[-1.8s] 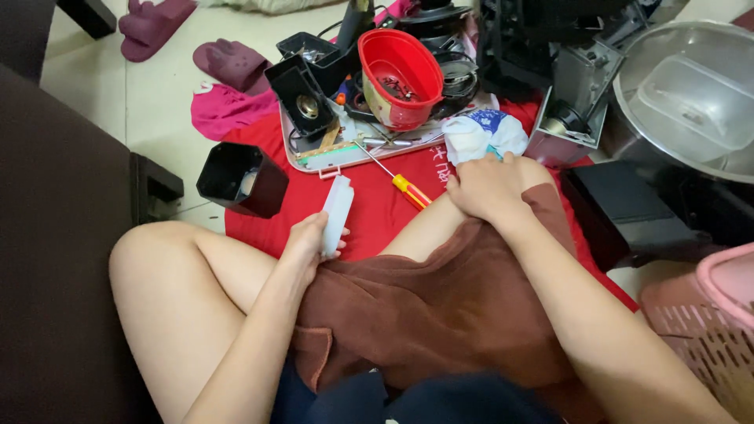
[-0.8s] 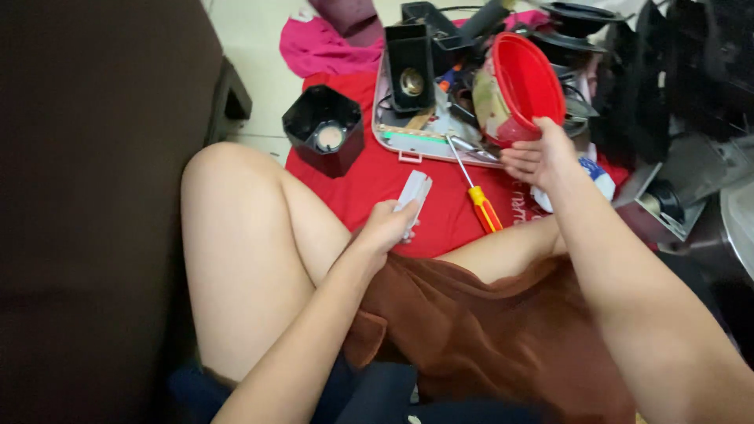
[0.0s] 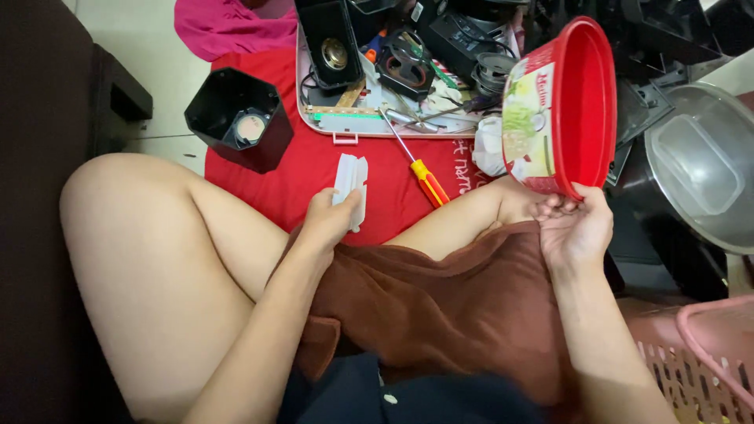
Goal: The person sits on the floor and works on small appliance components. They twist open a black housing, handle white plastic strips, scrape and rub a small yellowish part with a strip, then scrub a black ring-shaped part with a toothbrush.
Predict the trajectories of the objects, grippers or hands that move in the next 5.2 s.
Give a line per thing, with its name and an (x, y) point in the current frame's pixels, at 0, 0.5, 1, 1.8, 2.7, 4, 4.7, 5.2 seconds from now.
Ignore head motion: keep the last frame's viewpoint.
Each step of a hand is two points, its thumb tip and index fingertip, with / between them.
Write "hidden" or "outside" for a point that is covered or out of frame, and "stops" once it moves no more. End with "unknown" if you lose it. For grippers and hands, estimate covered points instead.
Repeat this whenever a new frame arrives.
red plastic tub: (560, 110) (548, 100) (470, 96) stops
white plastic strip: (344, 191) (348, 192) (350, 201) (389, 207) (342, 173) (295, 143) (316, 89) (382, 168)
white plastic strip: (358, 193) (362, 194) (362, 204) (396, 214) (354, 182) (317, 145) (334, 98) (393, 173)
small yellowish flat piece: hidden hidden hidden hidden (432, 320) (479, 310) (626, 259) (467, 307)
brown towel: (436, 312) (436, 312) (436, 312) (504, 296) (561, 415) (518, 360) (469, 322) (462, 299)
left hand: (354, 196)/(349, 195) (355, 197)/(353, 197) (358, 213)/(337, 205) (382, 229)/(371, 216) (338, 202)/(319, 189) (321, 178)/(292, 169) (327, 133)/(299, 121) (372, 198)/(363, 180)
right hand: (580, 184)/(578, 201) (566, 174)/(566, 180) (436, 200)/(441, 182) (476, 278)/(482, 255) (488, 417)/(485, 359) (493, 290)/(493, 293) (629, 257)/(639, 255) (485, 291)/(475, 292)

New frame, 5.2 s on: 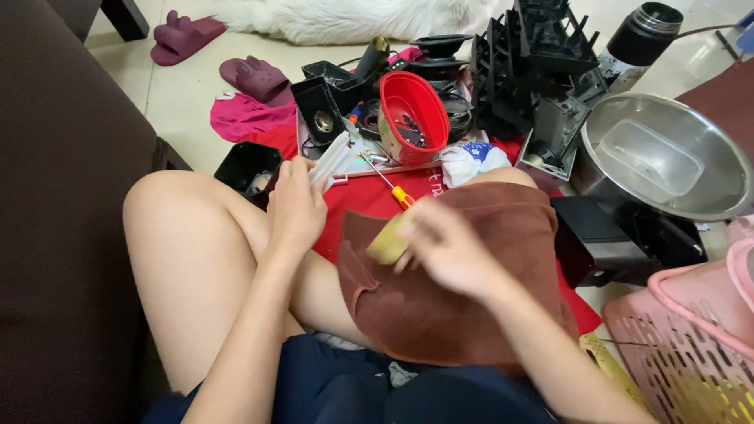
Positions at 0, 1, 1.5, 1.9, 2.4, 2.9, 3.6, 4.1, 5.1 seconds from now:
white plastic strip: (326, 161) (352, 203) (359, 224) (357, 216) (371, 223) (360, 217) (371, 220) (370, 218) (362, 219)
white plastic strip: (338, 167) (372, 216) (325, 218) stops
small yellowish flat piece: (390, 239) (402, 199) (371, 218) (380, 213) (383, 226) (370, 239) (387, 213) (380, 224) (374, 227)
left hand: (322, 184)/(314, 171) (359, 221)/(357, 216) (362, 237)/(355, 230) (350, 223)/(353, 230) (371, 230)/(373, 236) (358, 224)/(362, 233) (370, 226)/(373, 235) (369, 229)/(372, 235) (356, 224)/(363, 234)
right hand: (405, 229)/(398, 231) (407, 198)/(412, 192) (379, 208)/(380, 212) (395, 205)/(393, 208) (389, 211)/(386, 212) (372, 228)/(371, 226) (384, 215)/(386, 206) stops

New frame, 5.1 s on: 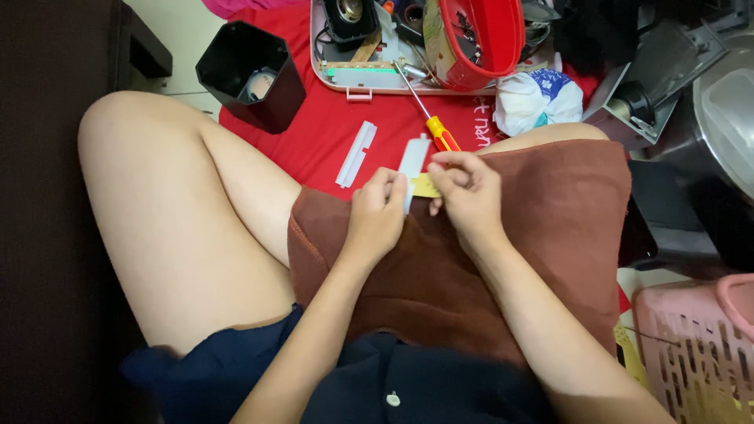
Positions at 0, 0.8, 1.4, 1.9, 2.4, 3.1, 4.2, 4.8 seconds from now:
white plastic strip: (411, 172) (410, 170) (396, 165) (416, 174) (404, 165) (399, 165) (414, 170) (417, 180)
small yellowish flat piece: (425, 185) (431, 175) (420, 186) (438, 169) (424, 180) (421, 188) (432, 168) (437, 161)
left hand: (403, 179)/(408, 191) (411, 181)/(408, 186) (398, 177)/(398, 182) (418, 184)/(417, 190) (401, 174)/(405, 180) (397, 173)/(403, 182) (410, 186)/(405, 180) (396, 171)/(409, 189)
right hand: (434, 165)/(438, 156) (420, 177)/(425, 168) (409, 194)/(411, 177) (427, 175)/(433, 158) (413, 184)/(417, 169) (407, 190)/(409, 178) (426, 167)/(436, 155) (434, 160)/(444, 150)

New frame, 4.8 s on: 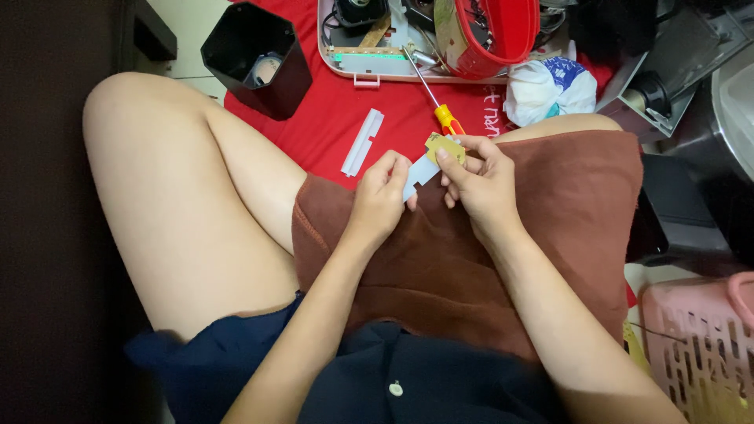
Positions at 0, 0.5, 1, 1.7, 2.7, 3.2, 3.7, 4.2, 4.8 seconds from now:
white plastic strip: (424, 170) (426, 173) (432, 169) (423, 176) (406, 159) (421, 164) (409, 135) (407, 142) (412, 141)
small yellowish flat piece: (445, 151) (446, 149) (444, 152) (419, 168) (410, 192) (429, 166) (424, 155) (416, 164) (418, 180)
left hand: (404, 159)/(416, 178) (406, 170)/(414, 177) (420, 184)/(425, 186) (387, 143)/(422, 183) (391, 150)/(402, 166) (409, 149)/(420, 169) (392, 148)/(400, 148) (403, 156)/(406, 142) (409, 158)/(409, 142)
right hand: (442, 149)/(453, 139) (445, 145)/(452, 143) (436, 149)/(449, 141) (411, 172)/(443, 130) (399, 191)/(424, 132) (429, 154)/(444, 133) (427, 155)/(423, 132) (416, 168)/(420, 164) (418, 166)/(421, 167)

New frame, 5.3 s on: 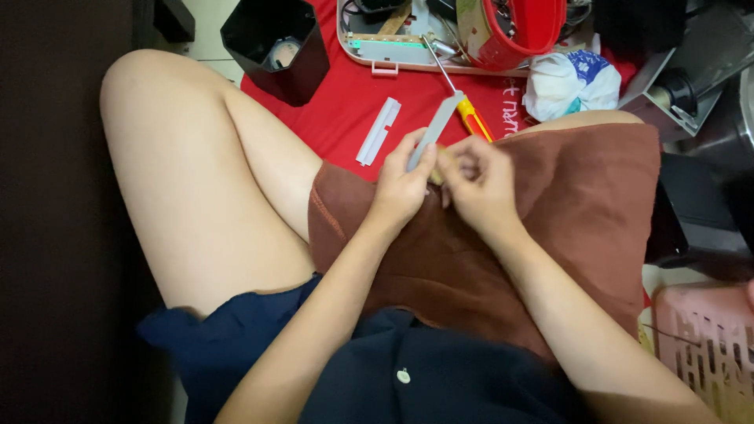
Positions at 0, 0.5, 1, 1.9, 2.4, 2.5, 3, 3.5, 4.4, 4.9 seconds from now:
small yellowish flat piece: (438, 168) (434, 185) (437, 173) (434, 194) (464, 142) (440, 181) (460, 143) (455, 147) (449, 167) (450, 164)
left hand: (428, 147)/(429, 133) (437, 149)/(435, 133) (431, 149)/(430, 136) (436, 152)/(433, 139) (438, 152)/(436, 138) (440, 151)/(435, 137) (439, 152)/(436, 139) (439, 154)/(438, 139) stops
right hand: (440, 155)/(442, 157) (431, 173)/(435, 172) (436, 158)/(441, 158) (430, 180)/(434, 183) (477, 140)/(476, 144) (440, 163)/(444, 166) (468, 135)/(468, 140) (462, 140)/(462, 143) (453, 148)/(451, 152) (455, 147)/(455, 153)

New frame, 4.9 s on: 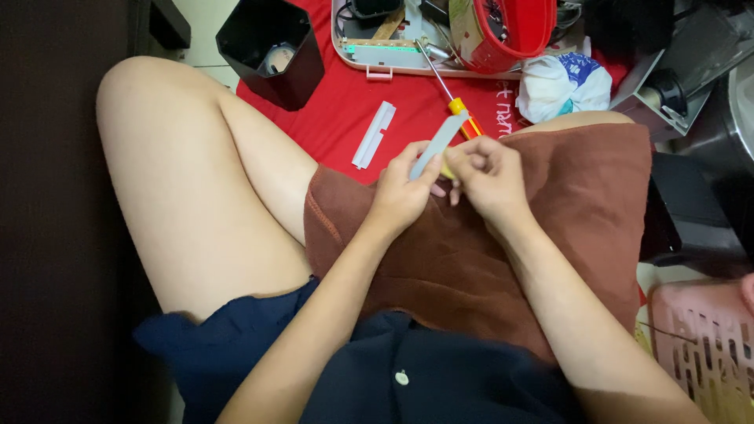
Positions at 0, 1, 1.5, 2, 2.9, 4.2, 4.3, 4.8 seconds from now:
white plastic strip: (436, 146) (439, 153) (423, 145) (445, 151) (446, 166) (451, 170) stops
small yellowish flat piece: (448, 168) (461, 158) (430, 196) (473, 152) (474, 149) (479, 149) (472, 145) (486, 145)
left hand: (438, 159)/(439, 147) (450, 164)/(445, 168) (419, 154)/(423, 160) (449, 162)/(440, 168) (450, 180)/(442, 174) (459, 184)/(444, 185) stops
right hand: (453, 152)/(453, 157) (463, 144)/(465, 148) (422, 189)/(427, 187) (473, 141)/(470, 142) (468, 138)/(479, 141) (475, 137)/(482, 140) (460, 141)/(471, 137) (481, 134)/(489, 133)

